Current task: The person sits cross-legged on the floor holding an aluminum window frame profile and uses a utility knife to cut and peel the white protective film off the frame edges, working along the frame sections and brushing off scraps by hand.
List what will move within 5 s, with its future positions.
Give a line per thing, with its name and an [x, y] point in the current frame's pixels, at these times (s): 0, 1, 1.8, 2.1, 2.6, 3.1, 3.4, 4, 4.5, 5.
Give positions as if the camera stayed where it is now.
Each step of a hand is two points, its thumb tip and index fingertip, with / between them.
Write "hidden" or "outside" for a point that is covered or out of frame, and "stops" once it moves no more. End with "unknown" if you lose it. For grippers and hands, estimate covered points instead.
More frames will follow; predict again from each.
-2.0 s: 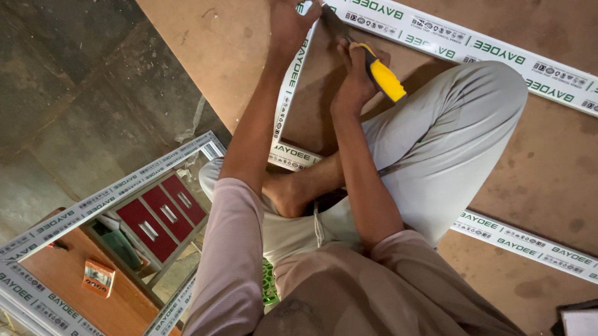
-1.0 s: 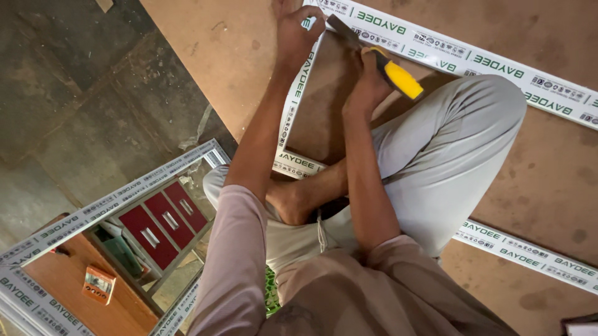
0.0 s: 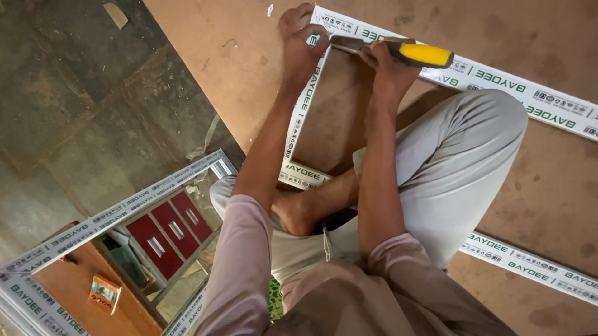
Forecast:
yellow-handled chisel knife: [400, 51] [393, 52] [406, 58] [402, 58] [396, 60] [394, 57] [391, 58] [389, 58] stops
left hand: [333, 31]/[331, 27] [328, 33]/[328, 31] [321, 29]/[319, 21] [329, 29]/[326, 21] [332, 23]/[328, 19] [324, 23]/[326, 17] [332, 26]/[328, 20] [325, 22]/[323, 17] [322, 31]/[320, 26] [322, 18]/[320, 16]

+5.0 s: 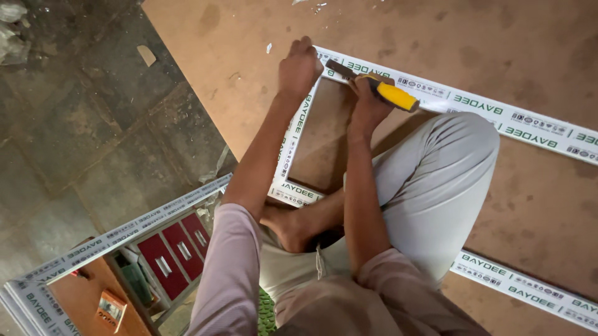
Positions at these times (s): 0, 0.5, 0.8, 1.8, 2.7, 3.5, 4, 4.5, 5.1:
yellow-handled chisel knife: [376, 87] [371, 82] [370, 79] [389, 31] [379, 26] [378, 23] stops
right hand: [362, 71]/[381, 65] [355, 66]/[368, 61] [353, 65]/[364, 61] [364, 35]/[371, 27] [361, 30]/[363, 28] [358, 30]/[362, 25] stops

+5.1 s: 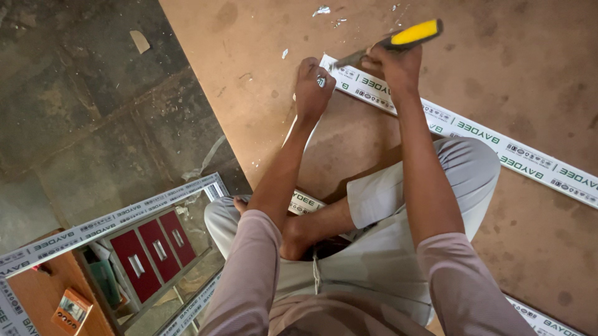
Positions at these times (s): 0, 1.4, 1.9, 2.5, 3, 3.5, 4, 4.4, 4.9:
yellow-handled chisel knife: [390, 42] [387, 42] [387, 40] [416, 33] [404, 27] stops
left hand: [333, 71]/[328, 70] [331, 69]/[326, 69] [327, 71]/[323, 71] [325, 59]/[321, 44] [326, 61]/[323, 62] [322, 62]/[323, 61] [323, 53]/[326, 50] [310, 53]/[314, 48] [316, 56]/[313, 56]
right hand: [370, 47]/[377, 42] [365, 47]/[376, 37] [365, 46]/[377, 35] [392, 24]/[408, 13] [384, 23]/[395, 17] [381, 25]/[398, 14] [382, 24]/[400, 12] [380, 23]/[399, 8] [381, 21]/[397, 8]

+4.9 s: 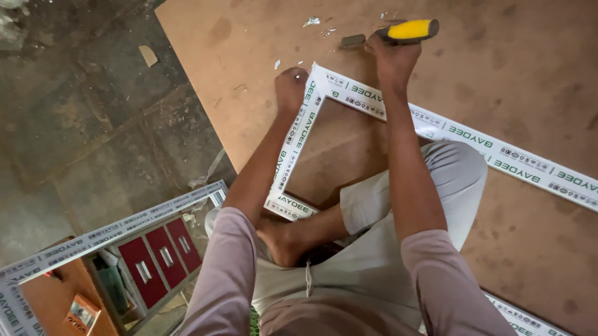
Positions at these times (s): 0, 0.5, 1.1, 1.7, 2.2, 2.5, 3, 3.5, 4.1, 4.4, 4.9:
yellow-handled chisel knife: [392, 34] [377, 36] [394, 27] [500, 61] [497, 95] [449, 88] [383, 135] [353, 137] [348, 144] [329, 100] [293, 105]
white BAYDEE window frame: [439, 129] [439, 129] [439, 129] [439, 129] [439, 129] [439, 129] [448, 128] [471, 101] [450, 110] stops
left hand: [310, 65]/[308, 66] [302, 59]/[302, 55] [346, 149]/[347, 113] [341, 107]/[332, 60] [303, 167]/[290, 139] [262, 206]/[250, 198] [306, 182]/[286, 173] [310, 132]/[303, 126] [321, 190]/[319, 180] [315, 162]/[301, 154] [314, 158]/[287, 150]
right hand: [370, 30]/[385, 16] [352, 38]/[367, 26] [366, 31]/[379, 22] [477, 33]/[486, 50] [491, 94]/[474, 87] [437, 87]/[437, 88] [366, 140]/[365, 132] [348, 146]/[341, 130] [331, 181]/[326, 160] [311, 151]/[313, 142] [294, 140]/[294, 134]

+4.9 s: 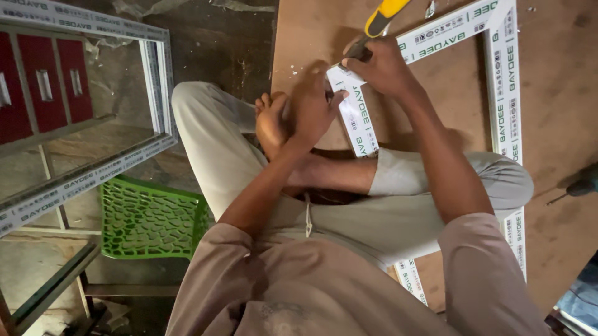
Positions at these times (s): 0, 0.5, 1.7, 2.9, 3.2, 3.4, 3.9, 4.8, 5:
yellow-handled chisel knife: [377, 22] [358, 27] [385, 28] [407, 62] [455, 65] [426, 74] [422, 73] [415, 79] [418, 77]
left hand: [345, 94]/[326, 66] [342, 91]/[323, 63] [351, 83]/[331, 52] [350, 83]/[335, 56] [345, 83]/[331, 55] [343, 84]/[330, 54] [340, 84]/[327, 54] [340, 85]/[328, 56] [352, 86]/[326, 54]
right hand: [346, 62]/[349, 55] [339, 66]/[341, 56] [340, 70]/[341, 63] [388, 91]/[392, 83] [394, 74]/[394, 69] [381, 70]/[376, 69] [372, 73]/[369, 72] [371, 77]/[367, 76] [382, 68]/[377, 70]

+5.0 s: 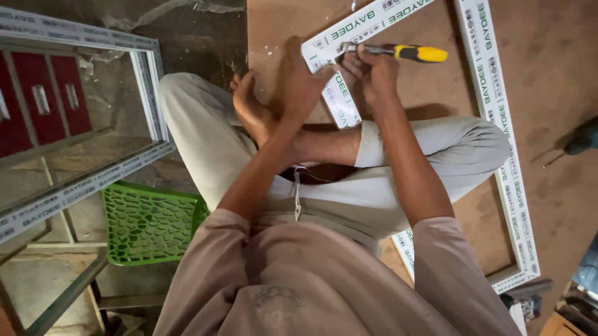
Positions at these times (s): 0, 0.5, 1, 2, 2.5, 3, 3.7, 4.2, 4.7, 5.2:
yellow-handled chisel knife: [397, 52] [392, 49] [390, 45] [389, 44] [386, 44] [385, 43] [372, 45] [369, 44] [372, 40] [386, 37]
left hand: [332, 66]/[302, 36] [322, 59]/[297, 42] [315, 59]/[306, 46] [314, 55]/[299, 42] [307, 57]/[299, 47] [316, 59]/[310, 60] [306, 63]/[299, 62] [304, 65]/[298, 64] [308, 66]/[303, 65] [318, 68]/[310, 67]
right hand: [360, 47]/[356, 50] [349, 48]/[347, 49] [343, 46]/[340, 46] [341, 48]/[340, 47] [338, 49]/[337, 47] [337, 48]/[338, 48] [323, 59]/[327, 60] [322, 58]/[328, 58] [324, 57]/[328, 59] [334, 59]/[338, 59]

